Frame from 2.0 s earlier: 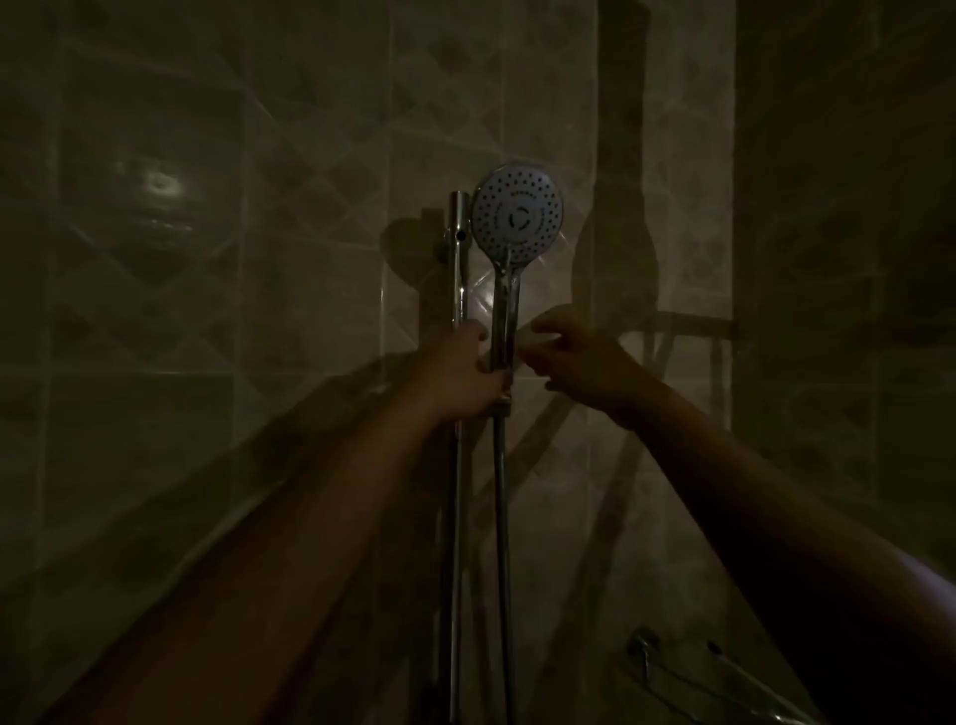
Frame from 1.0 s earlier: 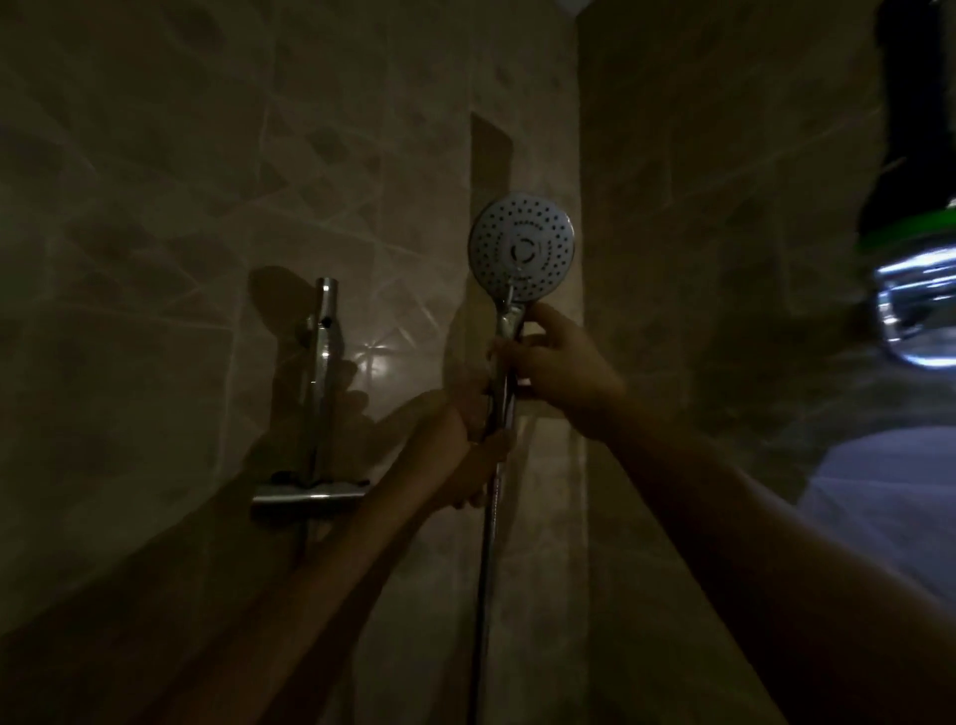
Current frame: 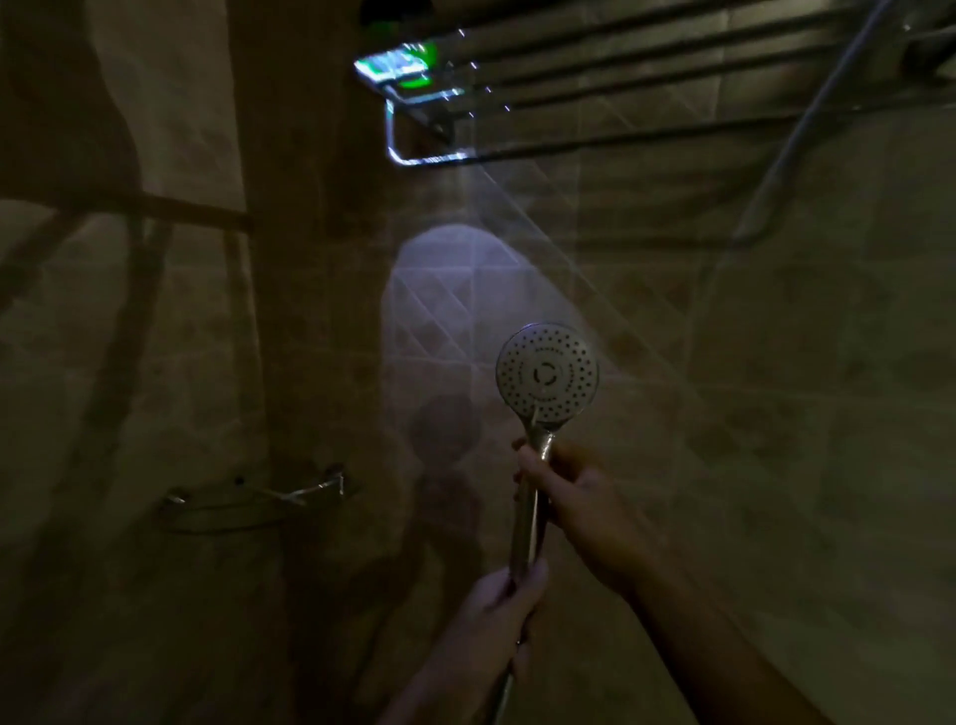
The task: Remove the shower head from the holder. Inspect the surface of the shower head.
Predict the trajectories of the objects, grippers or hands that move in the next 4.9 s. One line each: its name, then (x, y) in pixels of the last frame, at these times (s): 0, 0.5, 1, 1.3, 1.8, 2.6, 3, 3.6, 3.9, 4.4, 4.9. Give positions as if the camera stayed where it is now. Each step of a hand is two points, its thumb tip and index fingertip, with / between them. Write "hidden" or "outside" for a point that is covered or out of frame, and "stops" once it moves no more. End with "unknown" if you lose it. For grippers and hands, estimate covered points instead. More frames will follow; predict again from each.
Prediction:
chrome handheld shower head: (544, 417) (581, 539) (557, 522) (548, 528) (544, 530) (532, 522) (535, 521) (529, 524) (517, 524) (525, 522) (527, 526)
flexible metal shower hose: (502, 700) outside outside outside outside outside outside outside outside outside outside
left hand: (550, 571)/(548, 601) (599, 713)/(601, 723) (574, 692)/(568, 699) (554, 670)/(545, 678) (557, 671)/(543, 666) (554, 677)/(542, 672) (556, 672)/(543, 664) (548, 683)/(538, 679) stops
right hand: (520, 453)/(511, 464) (549, 557)/(561, 596) (514, 530)/(512, 566) (503, 557)/(539, 581) (510, 563)/(519, 573) (506, 565)/(509, 579) (514, 561)/(503, 572) (498, 576)/(513, 583) (488, 581)/(504, 565) (494, 573)/(505, 567) (502, 581)/(504, 574)

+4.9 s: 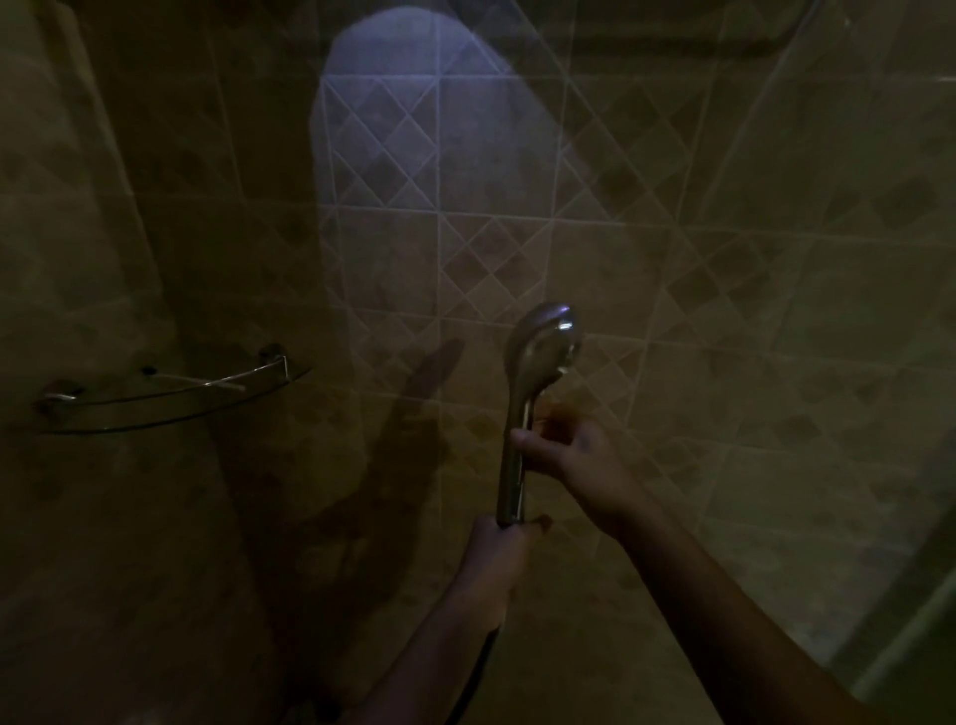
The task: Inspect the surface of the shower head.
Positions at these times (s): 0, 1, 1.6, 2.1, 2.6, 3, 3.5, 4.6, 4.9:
flexible metal shower hose: (476, 673) (480, 682) (479, 686) (470, 697) (474, 696) (473, 688) (475, 684) (468, 689) (468, 692)
left hand: (553, 520)/(542, 520) (556, 523)/(541, 516) (549, 532)/(541, 531) (544, 536)/(534, 545) (553, 534)/(546, 536) (549, 532)/(542, 532) stops

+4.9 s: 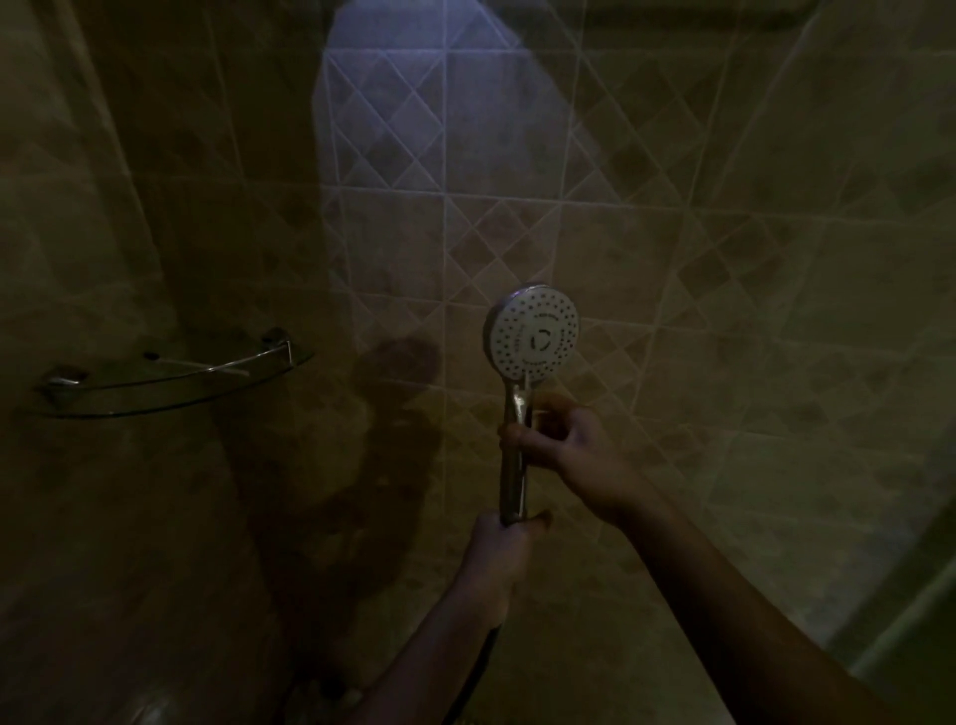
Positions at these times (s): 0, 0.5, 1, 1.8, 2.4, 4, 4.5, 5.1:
chrome handheld shower head: (523, 374) (522, 372) (501, 378) (457, 392) (457, 443) outside (458, 654) (459, 446)
flexible metal shower hose: (476, 673) (474, 682) (433, 643) (329, 564) (218, 683) outside outside outside
left hand: (554, 517)/(549, 515) (554, 511)/(548, 508) (516, 506)/(512, 516) (440, 497)/(428, 508) (446, 560)/(432, 573) outside unknown
right hand: (511, 429)/(508, 417) (509, 419)/(498, 416) (472, 437)/(481, 416) (415, 427)/(421, 408) (442, 473)/(436, 457) outside unknown

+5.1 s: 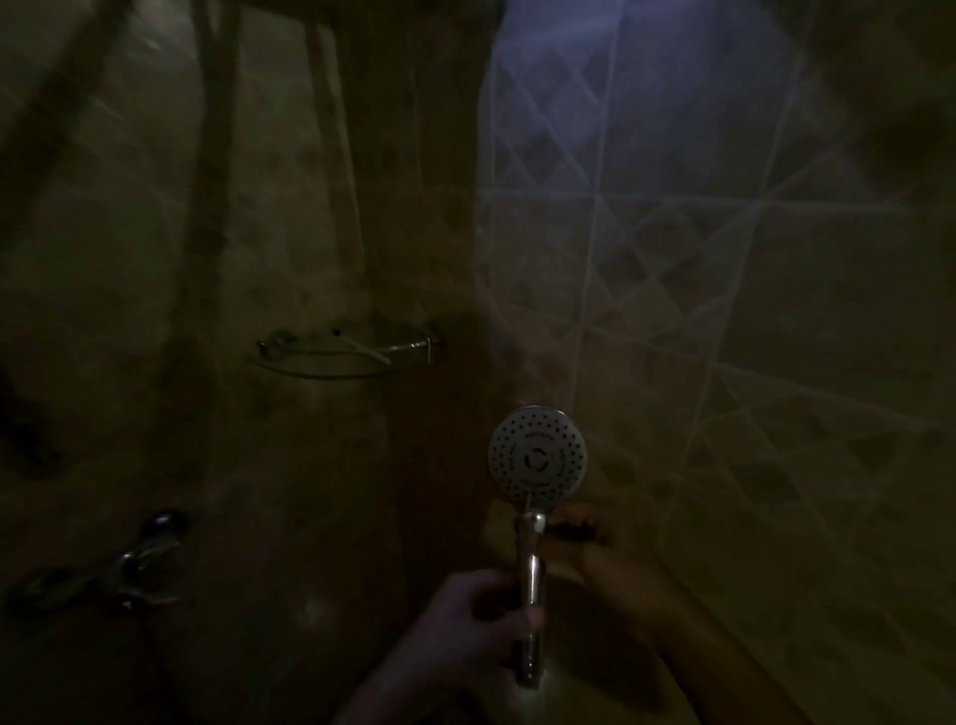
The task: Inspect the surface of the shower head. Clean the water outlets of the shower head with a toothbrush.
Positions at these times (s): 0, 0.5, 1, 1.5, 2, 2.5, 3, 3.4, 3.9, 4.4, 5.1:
chrome handheld shower head: (535, 501) (355, 420) (284, 365) (289, 368) (287, 373) (336, 383) (431, 484) (504, 627) (529, 647) (502, 638) (482, 633)
white toothbrush with dark bristles: (363, 348) (363, 348) (363, 348) (363, 348) (360, 358) (363, 272) (468, 405) (530, 601) (551, 625) (555, 594) (547, 577)
left hand: (543, 618)/(543, 607) (352, 535)/(360, 526) (272, 444)/(284, 448) (275, 441)/(283, 442) (275, 452)/(274, 442) (305, 459)/(331, 433) (423, 586)/(433, 544) (488, 657)/(486, 692) (506, 671)/(505, 710) (480, 662)/(485, 703) (459, 657)/(473, 696)
right hand: (530, 546)/(525, 533) (346, 459)/(353, 450) (330, 381)/(317, 373) (371, 346)/(383, 341) (373, 346)/(381, 344) (405, 297)/(383, 313) (505, 442)/(490, 466) (560, 619)/(566, 666) (584, 635)/(585, 694) (587, 601)/(599, 648) (570, 593)/(574, 630)

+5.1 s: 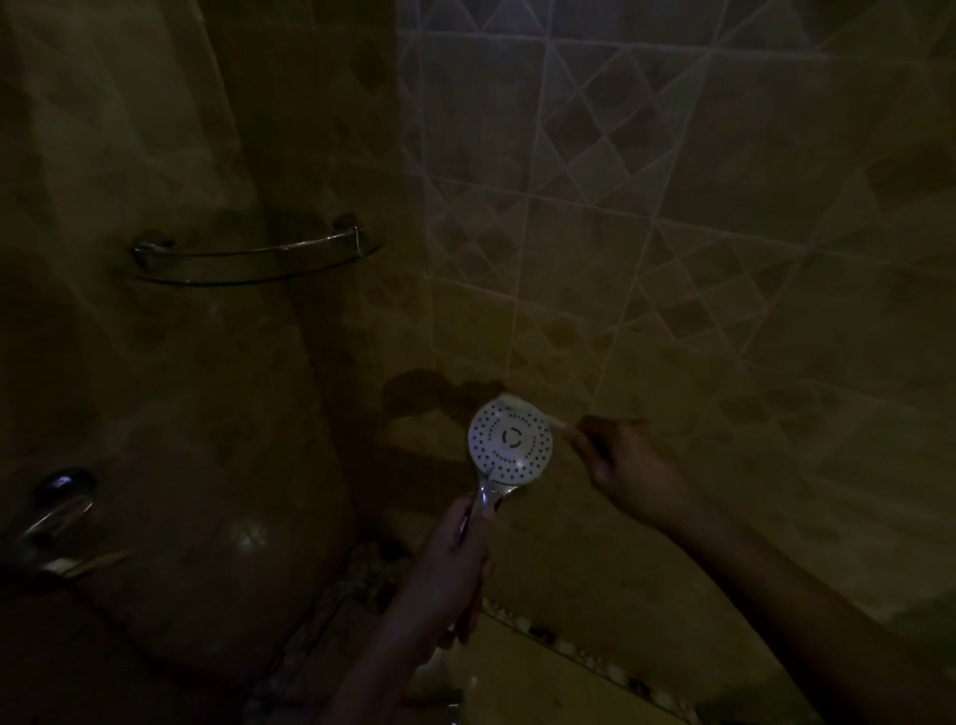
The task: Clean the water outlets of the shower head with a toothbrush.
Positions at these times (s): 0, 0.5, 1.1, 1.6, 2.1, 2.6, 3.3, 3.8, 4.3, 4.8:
white toothbrush with dark bristles: (553, 420) (522, 465) (547, 427) (532, 468) (566, 420) (546, 482) (559, 435) (558, 466) (583, 444) (538, 493)
left hand: (487, 502)/(500, 527) (488, 504)/(496, 534) (479, 510)/(491, 536) (483, 508)/(493, 538) (495, 513)/(507, 546) (489, 511)/(498, 542) (483, 510)/(489, 542) (483, 514)/(501, 538) (488, 517)/(507, 537) (480, 525)/(495, 552)
right hand: (563, 431)/(571, 458) (547, 466)/(554, 494) (561, 438)/(572, 470) (553, 473)/(556, 501) (585, 434)/(595, 464) (569, 486)/(583, 511) (582, 448)/(588, 475) (586, 476)/(589, 504) (603, 457)/(605, 485) (578, 500)/(582, 527)

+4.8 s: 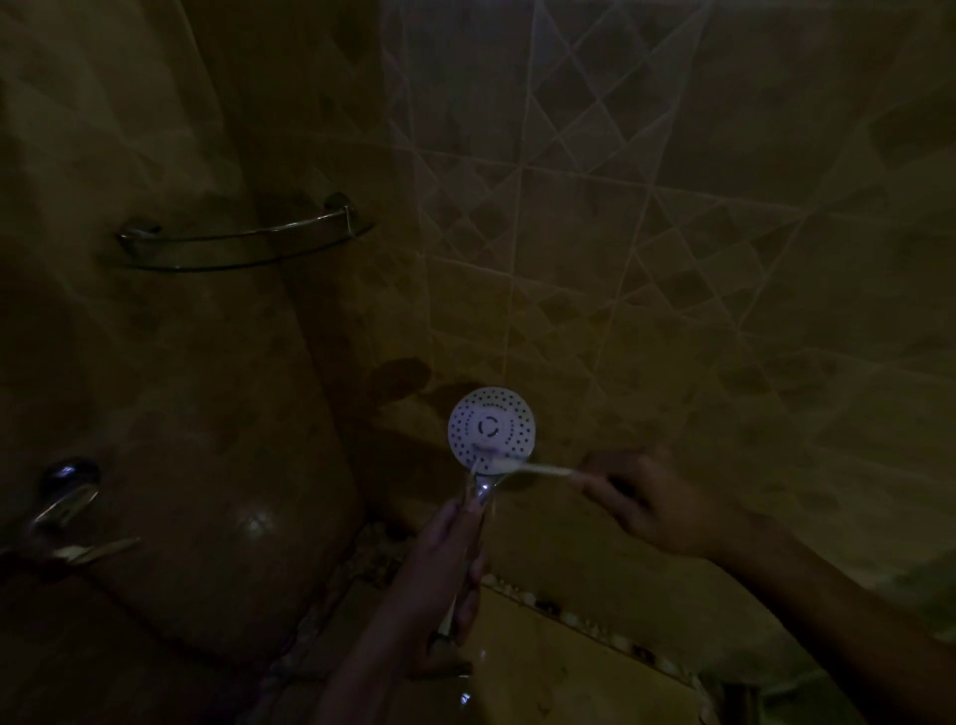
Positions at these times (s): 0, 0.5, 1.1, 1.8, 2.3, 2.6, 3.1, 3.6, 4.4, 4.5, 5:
chrome handheld shower head: (484, 469) (485, 475) (485, 477) (478, 475) (479, 473) (476, 474) (467, 470) (458, 467) (391, 453) (375, 448) (237, 414)
white toothbrush with dark bristles: (538, 468) (575, 415) (560, 418) (548, 399) (522, 452) (515, 453) (520, 386) (485, 423) (431, 415) (416, 399) (304, 298)
left hand: (480, 501)/(496, 527) (479, 506)/(497, 524) (478, 504)/(494, 532) (469, 500)/(487, 528) (466, 502)/(489, 516) (463, 502)/(483, 520) (456, 497)/(474, 518) (448, 494)/(458, 526) (383, 480)/(392, 511) (365, 477)/(377, 505) (226, 445)/(243, 473)
right hand: (577, 474)/(581, 500) (600, 427)/(595, 447) (583, 428)/(585, 458) (566, 414)/(567, 437) (546, 450)/(566, 473) (539, 454)/(559, 476) (540, 398)/(542, 422) (504, 424)/(516, 443) (448, 411)/(471, 431) (435, 399)/(453, 426) (320, 307)/(336, 333)

